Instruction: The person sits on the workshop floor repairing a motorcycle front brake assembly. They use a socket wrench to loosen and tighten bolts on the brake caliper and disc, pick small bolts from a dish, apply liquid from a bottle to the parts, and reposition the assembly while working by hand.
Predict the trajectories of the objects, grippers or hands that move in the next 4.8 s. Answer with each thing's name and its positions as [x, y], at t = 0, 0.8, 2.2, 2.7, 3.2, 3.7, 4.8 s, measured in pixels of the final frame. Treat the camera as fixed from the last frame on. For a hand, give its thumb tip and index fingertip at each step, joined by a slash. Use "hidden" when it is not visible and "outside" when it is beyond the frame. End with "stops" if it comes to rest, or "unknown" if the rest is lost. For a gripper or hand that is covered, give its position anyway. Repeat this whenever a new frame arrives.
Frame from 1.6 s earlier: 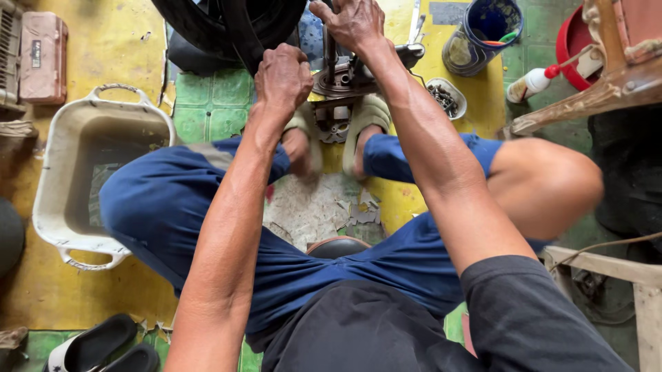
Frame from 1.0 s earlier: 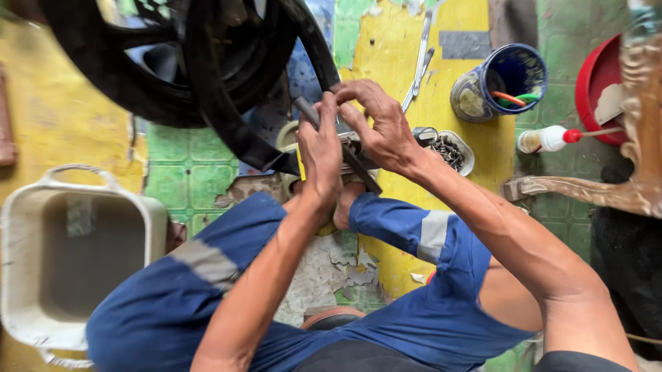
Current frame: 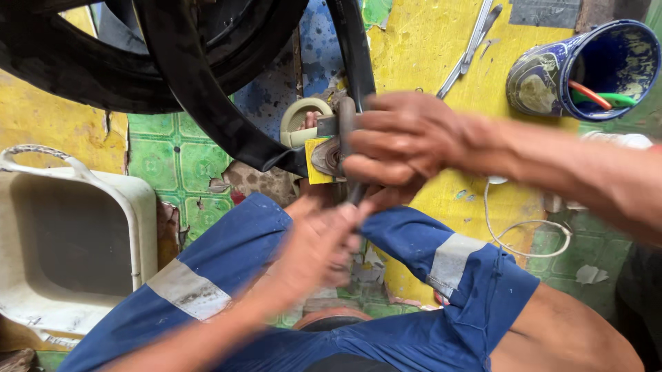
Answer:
metal screw press with T-handle: [350, 157] [345, 164] [354, 163] [346, 165] [351, 157] [383, 154] [352, 177]
left hand: [357, 197]/[379, 210] [215, 148]/[266, 183] [352, 191]/[350, 227] [285, 171]/[313, 166] [273, 166]/[335, 178] [363, 97]/[353, 149] [371, 205]/[349, 178]
right hand: [349, 219]/[364, 160] [348, 196]/[353, 183] [367, 192]/[373, 145] [359, 184]/[395, 161] [348, 189]/[402, 190] [374, 174]/[377, 224] [371, 193]/[373, 153]

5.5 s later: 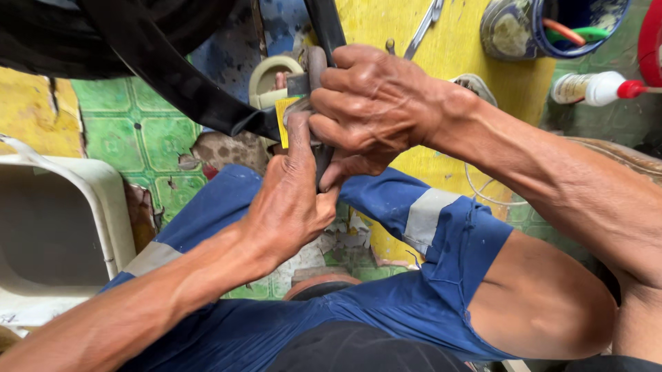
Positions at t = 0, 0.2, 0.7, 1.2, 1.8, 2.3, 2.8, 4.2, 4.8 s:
metal screw press with T-handle: [319, 119] [320, 115] [329, 111] [343, 114] [344, 123] [339, 122] [338, 101] [274, 51] [277, 58]
white power cord with plug: [494, 199] [494, 199] [494, 199] [494, 199] [494, 199] [494, 199] [494, 199] [436, 153] [436, 157]
left hand: [337, 174]/[312, 116] [318, 177]/[317, 112] [332, 94]/[309, 118] [344, 97]/[316, 118] [331, 87]/[322, 103] unknown
right hand: [331, 179]/[344, 120] [312, 177]/[358, 128] [336, 121]/[357, 98] [340, 134]/[366, 122] [335, 137]/[362, 128] [315, 134]/[352, 129] [320, 129]/[345, 110] [480, 248]/[479, 244] [516, 231]/[517, 230]

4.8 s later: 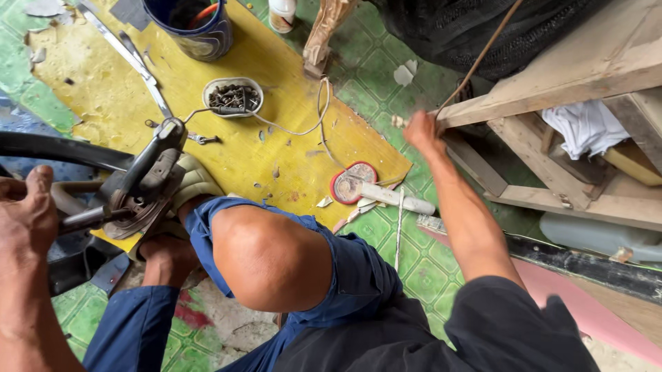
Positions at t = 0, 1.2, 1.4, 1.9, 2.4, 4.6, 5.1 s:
metal screw press with T-handle: [129, 202] [135, 192] [138, 190] [140, 189] [142, 187] [138, 178] [138, 179]
white power cord with plug: [323, 134] [344, 143] [349, 156] [355, 166] [369, 144] hidden hidden
left hand: [39, 181]/[37, 194] [56, 157]/[48, 185] [58, 160]/[50, 187] [60, 158]/[53, 183] [67, 157]/[60, 178] [80, 136]/[71, 151] unknown
right hand: [407, 118]/[410, 117] [448, 69]/[451, 59] [448, 60]/[451, 45] [486, 79]/[472, 65] [513, 52]/[535, 40] unknown

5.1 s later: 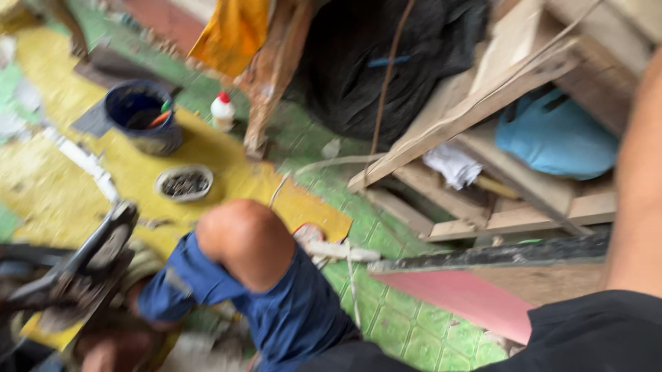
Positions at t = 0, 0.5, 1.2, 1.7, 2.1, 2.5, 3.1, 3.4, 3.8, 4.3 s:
metal screw press with T-handle: [80, 274] [84, 263] [72, 286] stops

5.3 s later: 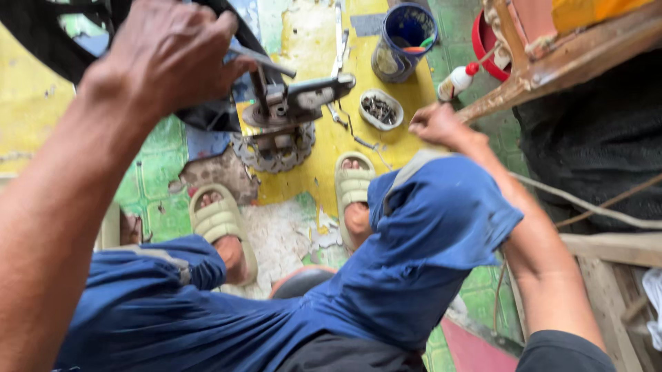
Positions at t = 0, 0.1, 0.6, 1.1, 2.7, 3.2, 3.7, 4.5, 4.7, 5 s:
metal screw press with T-handle: [277, 109] [276, 106] [278, 127] [278, 135] hidden hidden [258, 130] [265, 132] stops
white plastic roll: hidden hidden hidden hidden [419, 268] [434, 283] [445, 287] [447, 152] [454, 147] [454, 147]
thin metal rod tool: [435, 284] [435, 284] [435, 284] [435, 284] [435, 284] [435, 284] [430, 231] [466, 128] [467, 121] [438, 136]
blue paint-stained can: [404, 42] [404, 42] [404, 42] [404, 35] hidden hidden hidden [401, 25] stops
left hand: [251, 65]/[206, 43] [245, 51]/[205, 40] [237, 50]/[221, 67] [246, 47]/[226, 71] unknown
right hand: [409, 128]/[410, 122] [399, 142]/[399, 136] [391, 107]/[400, 112] [410, 50]/[401, 58] [408, 286]/[426, 270] [420, 305]/[456, 299] [413, 279]/[439, 256] [449, 151]/[466, 156] [449, 155]/[458, 158] [432, 160]/[437, 169]

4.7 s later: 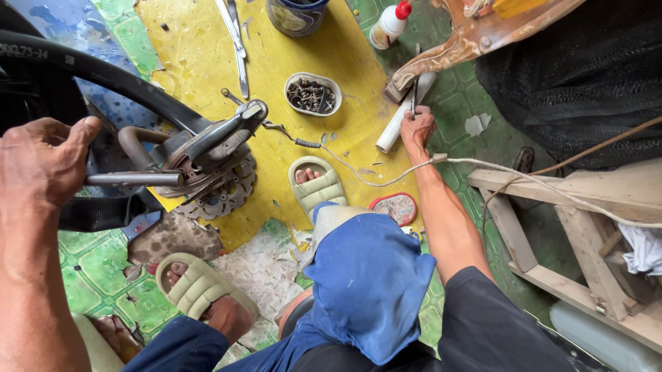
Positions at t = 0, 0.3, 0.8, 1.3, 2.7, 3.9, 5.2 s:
red-rimmed oval tin: [393, 210] [393, 210] [393, 210] [393, 210] [369, 103] [338, 127] [338, 127]
thin metal rod tool: [415, 91] [387, 120] [385, 126] hidden hidden hidden hidden
left hand: [95, 123]/[72, 136] [93, 122]/[71, 134] [92, 122]/[70, 136] [83, 117]/[69, 133] [110, 117]/[86, 133] [136, 109]/[96, 117] [138, 111]/[132, 144]
right hand: [404, 102]/[414, 101] [388, 115]/[396, 121] [353, 154]/[400, 108] [377, 134]/[408, 104] [350, 110]/[382, 84] [370, 117]/[360, 116] [166, 150]/[172, 128]

